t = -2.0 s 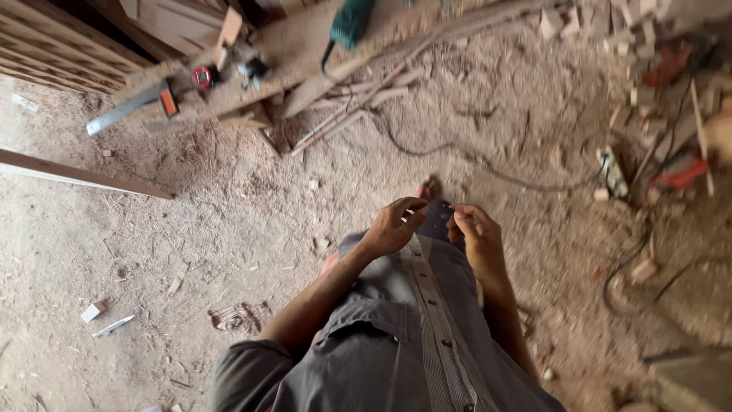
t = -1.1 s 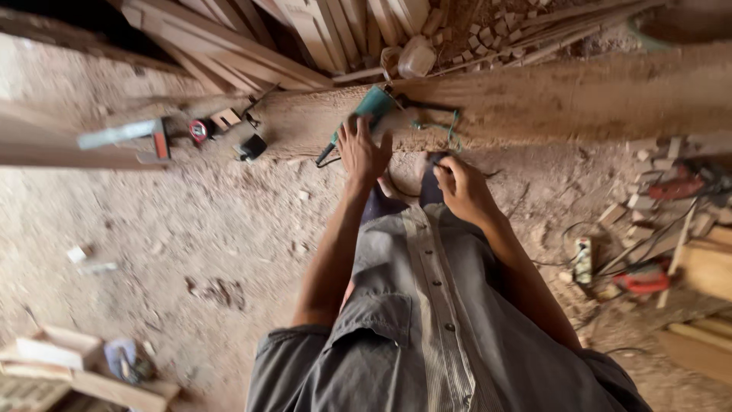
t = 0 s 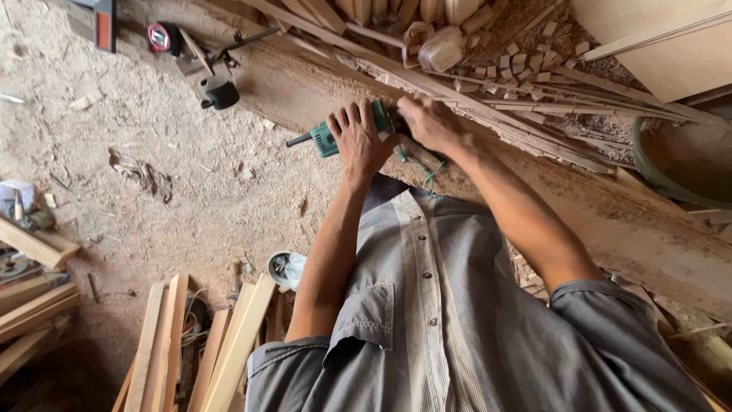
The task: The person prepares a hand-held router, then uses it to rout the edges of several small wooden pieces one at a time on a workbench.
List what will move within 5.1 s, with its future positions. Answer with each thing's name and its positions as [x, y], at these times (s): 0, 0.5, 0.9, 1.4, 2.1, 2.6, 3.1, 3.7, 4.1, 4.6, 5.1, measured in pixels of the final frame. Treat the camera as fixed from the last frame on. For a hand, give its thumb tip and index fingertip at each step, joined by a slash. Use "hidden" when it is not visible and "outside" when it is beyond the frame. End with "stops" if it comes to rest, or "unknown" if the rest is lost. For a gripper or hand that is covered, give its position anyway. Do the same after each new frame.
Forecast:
green hand-held router: [350, 128] [349, 128] [350, 128] [350, 128] [350, 128] [350, 129] [351, 128] [351, 127] [353, 123] [366, 148] [375, 162]
pair of wrenches tied with green string: [424, 160] [424, 160] [424, 160] [424, 160] [424, 160] [424, 160] [424, 160] [424, 160] [406, 142] [404, 149] [382, 137]
left hand: [404, 140]/[362, 97] [404, 138]/[363, 99] [406, 138]/[365, 100] [406, 138]/[365, 100] [406, 140]/[364, 99] [404, 138]/[363, 98] [403, 139]/[365, 99] [402, 135]/[364, 99] [396, 135]/[367, 97] [384, 160]/[359, 139] [398, 168]/[368, 137]
right hand: [400, 114]/[399, 114] [405, 108]/[406, 106] [404, 112]/[402, 110] [399, 111]/[398, 107] [400, 113]/[395, 105] [397, 110]/[388, 106] [411, 113]/[393, 103] [407, 105]/[403, 109] [395, 160]/[407, 142] [413, 165]/[418, 162] [371, 141]/[378, 135]

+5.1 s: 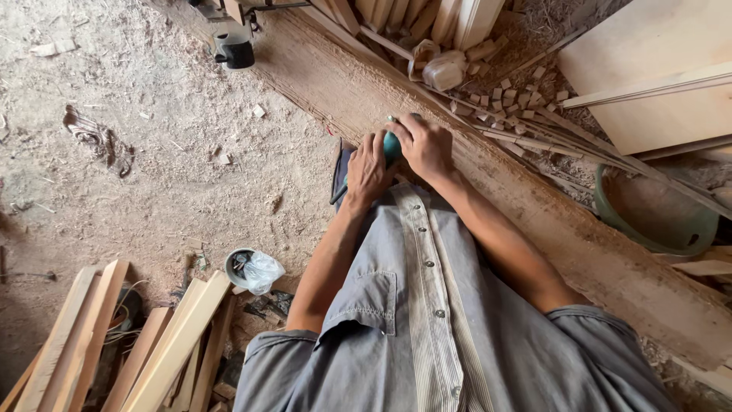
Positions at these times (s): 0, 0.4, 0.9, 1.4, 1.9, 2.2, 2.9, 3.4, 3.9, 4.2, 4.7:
pair of wrenches tied with green string: [400, 124] [399, 115] [412, 119] [435, 102] [425, 115] [417, 118] [405, 113] [384, 84] [366, 82] [351, 75] [350, 62]
left hand: [402, 163]/[380, 126] [396, 163]/[387, 117] [398, 161]/[385, 113] [395, 157]/[379, 106] [396, 160]/[382, 109] [396, 158]/[380, 107] [396, 157]/[381, 109] [392, 156]/[383, 108] [406, 150]/[388, 108] [411, 147]/[384, 110] [409, 157]/[388, 119]
right hand: [390, 125]/[396, 122] [411, 124]/[412, 124] [435, 131]/[439, 132] [432, 105]/[438, 108] [422, 121]/[427, 125] [409, 124]/[412, 125] [397, 113]/[399, 116] [387, 92]/[391, 99] [349, 80]/[363, 84] [338, 52]/[342, 53] [339, 58]/[345, 39]

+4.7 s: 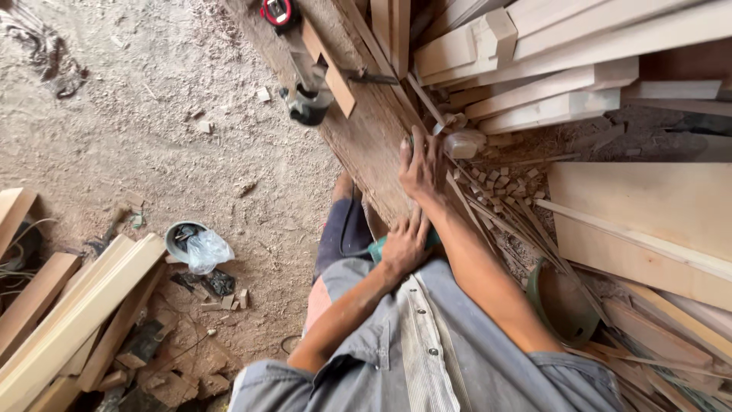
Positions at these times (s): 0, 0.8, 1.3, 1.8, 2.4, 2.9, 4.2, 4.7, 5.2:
pair of wrenches tied with green string: [411, 147] [426, 166] [448, 185] [442, 193] [448, 199] [457, 210] [413, 159] stops
left hand: [430, 249]/[425, 212] [431, 244]/[427, 209] [428, 232]/[428, 202] [433, 238]/[430, 207] [431, 227]/[428, 201] [435, 234]/[428, 204] [436, 239]/[429, 204] [433, 245]/[426, 209] [430, 248]/[428, 214]
right hand: [406, 145]/[416, 127] [419, 173]/[432, 179] [450, 191]/[449, 200] [444, 205]/[445, 210] [448, 218]/[446, 214] [454, 224]/[452, 222] [407, 149]/[421, 128] stops

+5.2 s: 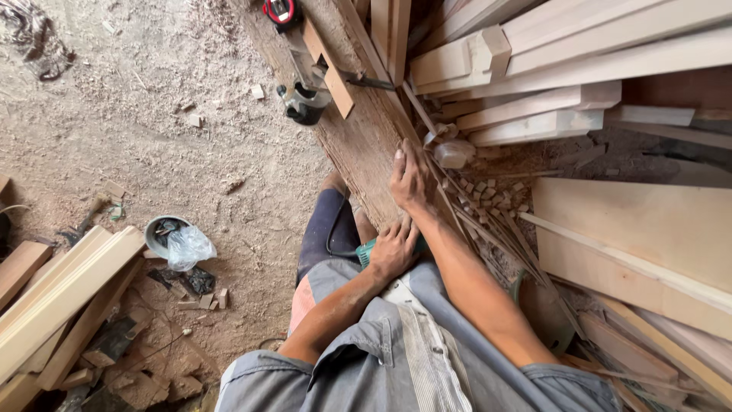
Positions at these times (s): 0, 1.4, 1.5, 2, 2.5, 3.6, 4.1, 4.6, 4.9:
green hand-held router: [388, 248] [393, 267] [392, 269] [392, 269] [394, 270] [394, 253] [393, 268] [392, 285] [391, 272]
pair of wrenches tied with green string: [403, 160] [450, 188] [444, 196] [430, 200] [411, 174] [403, 182] [406, 174] [416, 189] [518, 310]
left hand: [417, 254]/[416, 220] [420, 248]/[419, 212] [422, 249]/[418, 214] [420, 246]/[419, 214] [423, 249]/[418, 218] [416, 253]/[413, 225] [420, 249]/[415, 220] [416, 251]/[412, 219] [413, 237]/[403, 217]
right hand: [402, 154]/[409, 139] [447, 196]/[444, 204] [442, 206]/[439, 214] [428, 212]/[430, 223] [413, 171]/[423, 149] [410, 183]/[418, 154] [411, 169]/[417, 145] [420, 184]/[409, 200] [592, 346]/[547, 337]

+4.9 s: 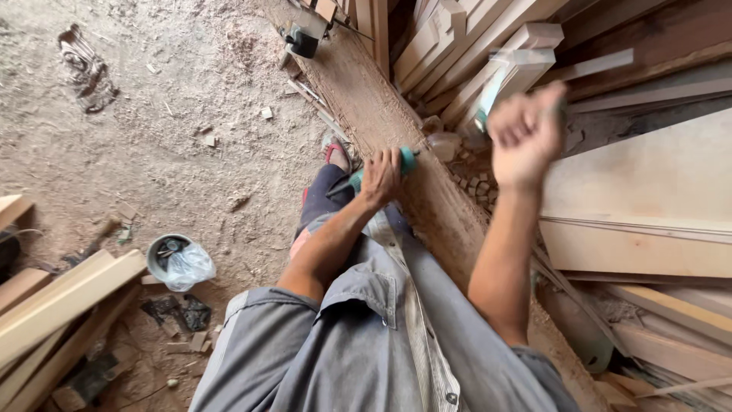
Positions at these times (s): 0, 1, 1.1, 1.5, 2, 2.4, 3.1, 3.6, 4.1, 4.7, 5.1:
green hand-held router: [383, 169] [366, 111] [363, 113] stops
pair of wrenches tied with green string: [492, 101] [401, 193] [381, 181] [226, 121] [63, 90] outside outside outside hidden hidden hidden
left hand: [407, 174]/[396, 151] [363, 143]/[351, 97] [357, 142]/[342, 95] [254, 144]/[272, 148] [29, 111]/[47, 113] outside outside outside outside outside outside
right hand: [563, 98]/[528, 132] [398, 179]/[395, 198] [377, 165]/[375, 182] [215, 104]/[224, 110] [57, 95]/[61, 90] outside outside outside outside outside outside

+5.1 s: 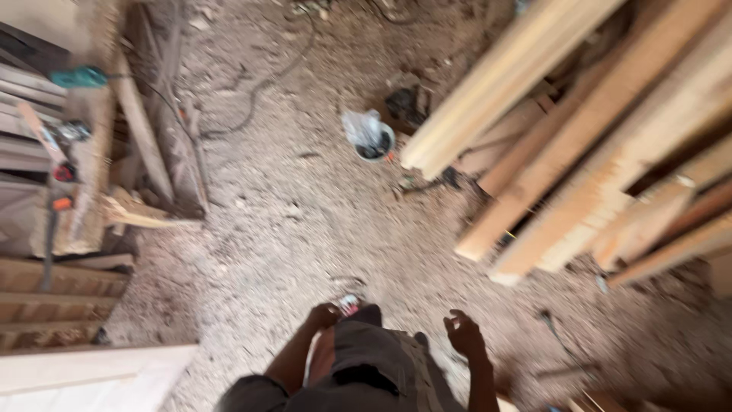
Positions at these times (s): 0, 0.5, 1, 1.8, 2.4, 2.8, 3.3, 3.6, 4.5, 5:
left hand: [354, 308]/[348, 305] [282, 247]/[284, 251] [269, 144]/[273, 151] outside outside outside outside outside outside unknown
right hand: [444, 314]/[450, 308] [401, 240]/[409, 236] [369, 136]/[377, 140] [350, 6]/[356, 13] outside outside outside outside outside outside

